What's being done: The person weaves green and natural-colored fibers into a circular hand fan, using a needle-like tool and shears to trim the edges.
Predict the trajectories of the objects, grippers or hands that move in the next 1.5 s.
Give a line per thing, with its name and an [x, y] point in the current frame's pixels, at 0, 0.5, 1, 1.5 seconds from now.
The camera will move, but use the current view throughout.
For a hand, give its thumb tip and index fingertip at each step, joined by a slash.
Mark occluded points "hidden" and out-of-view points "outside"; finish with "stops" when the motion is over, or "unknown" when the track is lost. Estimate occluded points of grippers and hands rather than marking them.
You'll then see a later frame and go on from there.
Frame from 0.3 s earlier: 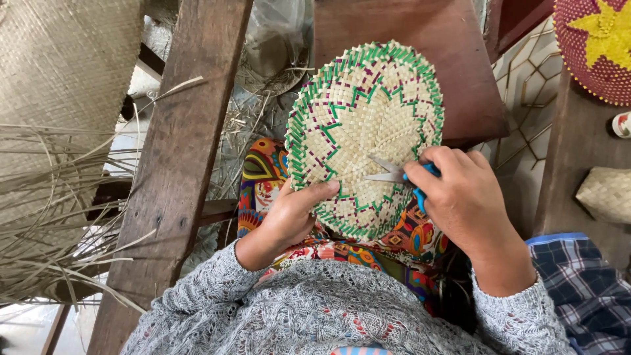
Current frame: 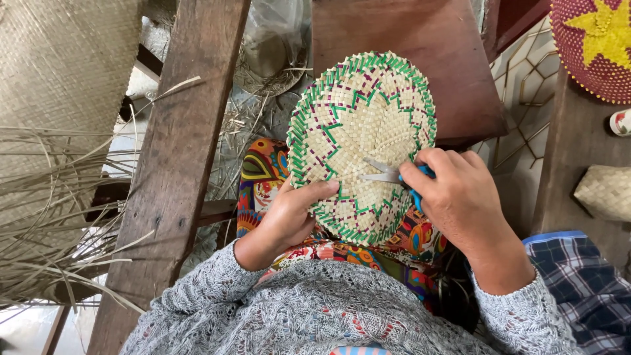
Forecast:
round woven fan with green trim: [362, 146] [359, 149] [364, 131] [355, 136]
blue-handled scissors: [399, 177] [397, 176] [434, 177] [416, 161]
left hand: [301, 213]/[334, 186] [313, 209]/[331, 177] [330, 177]/[331, 159] [333, 183]/[334, 165]
right hand: [438, 181]/[408, 171] [422, 172]/[401, 165] [396, 183]/[407, 178] [391, 164]/[408, 160]

